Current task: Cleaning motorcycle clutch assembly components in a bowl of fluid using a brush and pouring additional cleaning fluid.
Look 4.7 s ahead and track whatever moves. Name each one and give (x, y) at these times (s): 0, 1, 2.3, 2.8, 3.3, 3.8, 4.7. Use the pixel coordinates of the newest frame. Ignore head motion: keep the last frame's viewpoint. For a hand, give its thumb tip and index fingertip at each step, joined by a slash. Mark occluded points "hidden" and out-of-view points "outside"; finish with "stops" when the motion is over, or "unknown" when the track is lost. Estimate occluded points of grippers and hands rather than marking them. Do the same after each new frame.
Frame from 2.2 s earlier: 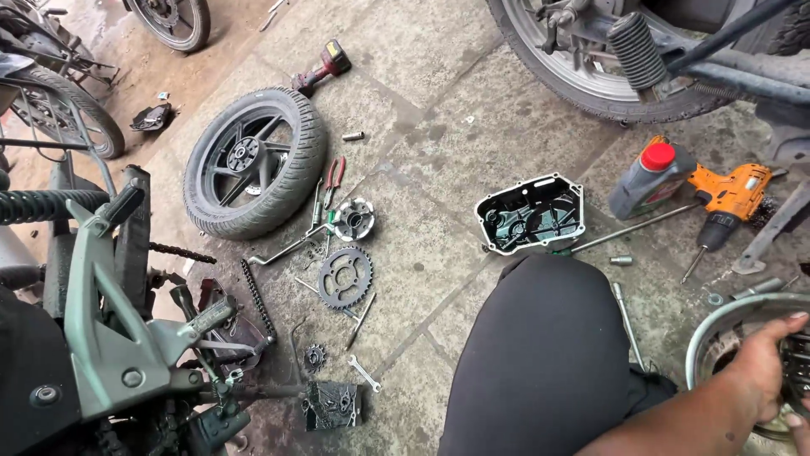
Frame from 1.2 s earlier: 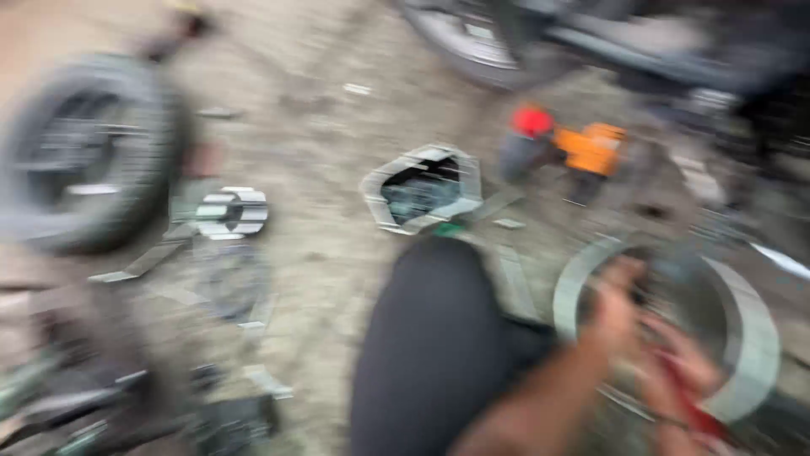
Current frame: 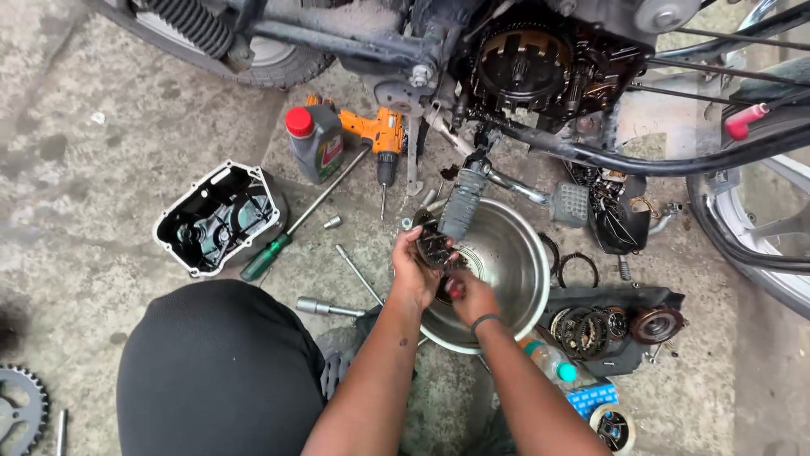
dark metal clutch assembly: (434, 247) (436, 251) (679, 314) (450, 243) (456, 243) (449, 251) (440, 252)
red-handled cleaning brush: (454, 286) (489, 295) hidden (498, 308) (499, 297) (501, 305) (506, 317)
left hand: (412, 222)/(429, 210) (415, 217)/(454, 224) (584, 247)/(597, 240) (428, 227)/(465, 231) (432, 224)/(467, 226) (427, 225)/(461, 227) (410, 227)/(440, 227)
right hand: (454, 290)/(449, 274) (464, 277)/(455, 262) (575, 292)/(584, 284) (461, 284)/(456, 269) (464, 278)/(459, 261) (464, 282)/(458, 266) (475, 286)/(476, 274)

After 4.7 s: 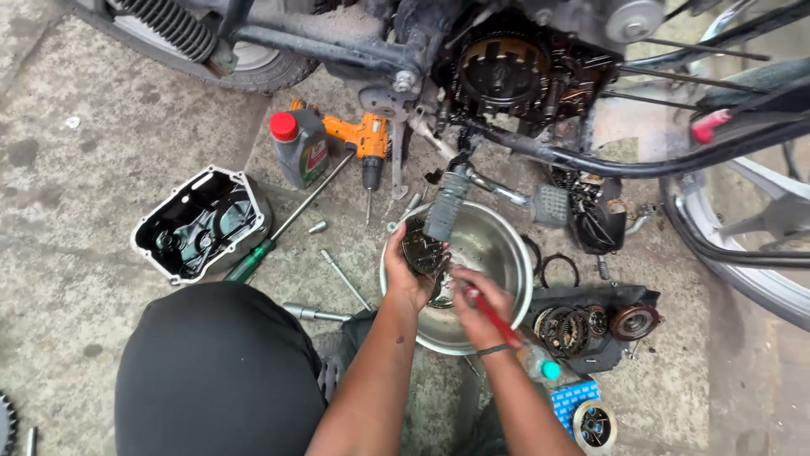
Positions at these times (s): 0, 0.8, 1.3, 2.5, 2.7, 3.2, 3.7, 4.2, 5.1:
dark metal clutch assembly: (424, 251) (426, 253) (424, 250) (434, 255) (437, 254) (436, 254) (428, 267) stops
red-handled cleaning brush: (487, 312) (467, 328) (465, 322) (475, 310) (483, 306) (467, 314) (478, 288) (504, 310) (473, 339)
left hand: (396, 226)/(424, 226) (404, 223)/(440, 228) (405, 227)/(433, 229) (410, 226)/(441, 229) (414, 228)/(440, 228) (412, 226)/(443, 230) (416, 244)/(426, 241) (402, 228)/(430, 224) (408, 229)/(444, 231)
right hand: (458, 283)/(459, 271) (448, 294)/(436, 277) (451, 293)/(434, 278) (438, 288)/(435, 273) (449, 286)/(445, 271) (438, 286)/(434, 269) (455, 288)/(459, 275) (461, 287)/(465, 272) (456, 306)/(442, 287)

